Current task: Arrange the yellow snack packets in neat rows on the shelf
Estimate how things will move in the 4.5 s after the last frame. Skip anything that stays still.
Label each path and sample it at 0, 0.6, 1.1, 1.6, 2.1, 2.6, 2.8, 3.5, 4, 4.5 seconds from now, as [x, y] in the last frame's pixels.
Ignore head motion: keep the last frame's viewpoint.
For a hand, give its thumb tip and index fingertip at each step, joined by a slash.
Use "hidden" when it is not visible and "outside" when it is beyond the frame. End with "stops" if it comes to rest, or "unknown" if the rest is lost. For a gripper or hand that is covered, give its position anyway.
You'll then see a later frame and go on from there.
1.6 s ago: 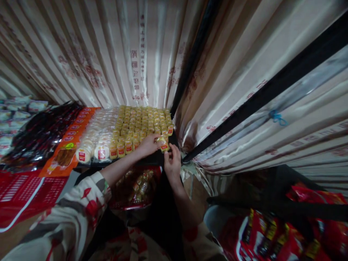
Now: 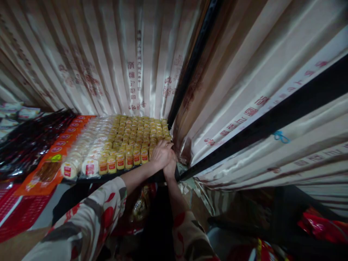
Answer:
yellow snack packet with red label: hidden hidden hidden hidden [136, 201] [137, 197] [143, 195] [165, 157] [172, 149] [169, 149]
left hand: [170, 150]/[173, 146] [126, 210]/[128, 210] [135, 208]/[137, 207] [128, 210]/[135, 203] [130, 203]/[130, 191] [134, 206]/[129, 203] [136, 203]/[135, 195] [163, 159]/[164, 153] [171, 150]/[171, 147] [168, 148]/[169, 144]

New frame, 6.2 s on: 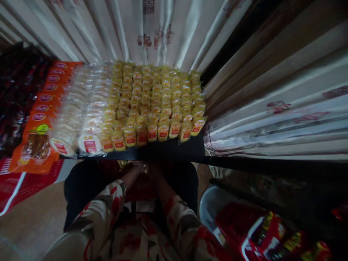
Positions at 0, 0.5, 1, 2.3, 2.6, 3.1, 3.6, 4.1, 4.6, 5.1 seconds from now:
yellow snack packet with red label: hidden hidden [141, 174] [206, 133] [203, 129] [197, 130] [196, 126] stops

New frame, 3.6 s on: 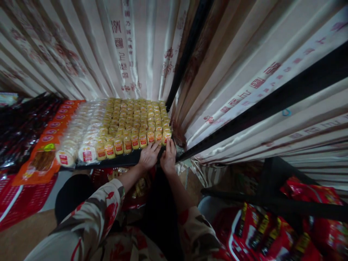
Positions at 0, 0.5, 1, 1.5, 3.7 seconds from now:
left hand: [157, 152]/[162, 146] [159, 154]/[164, 148] [160, 153]/[165, 147] [163, 157]/[169, 149] [166, 157]/[169, 146]
right hand: [166, 153]/[168, 139] [167, 153]/[167, 139] [169, 152]/[167, 140] [172, 147]/[173, 140] [171, 106]/[164, 110]

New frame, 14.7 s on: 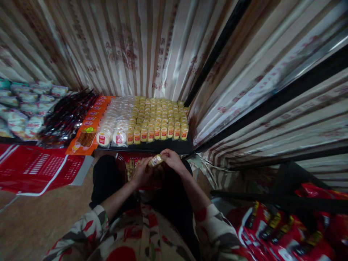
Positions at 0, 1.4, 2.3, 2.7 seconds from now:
yellow snack packet with red label: [156, 161] [175, 139] [194, 108] [192, 110]
left hand: [151, 169]/[154, 159] [175, 133]/[174, 131] [196, 107]/[198, 103] [192, 111]/[193, 109]
right hand: [162, 156]/[160, 156] [178, 137]/[177, 134] [186, 129]/[189, 124] [186, 130]/[189, 124]

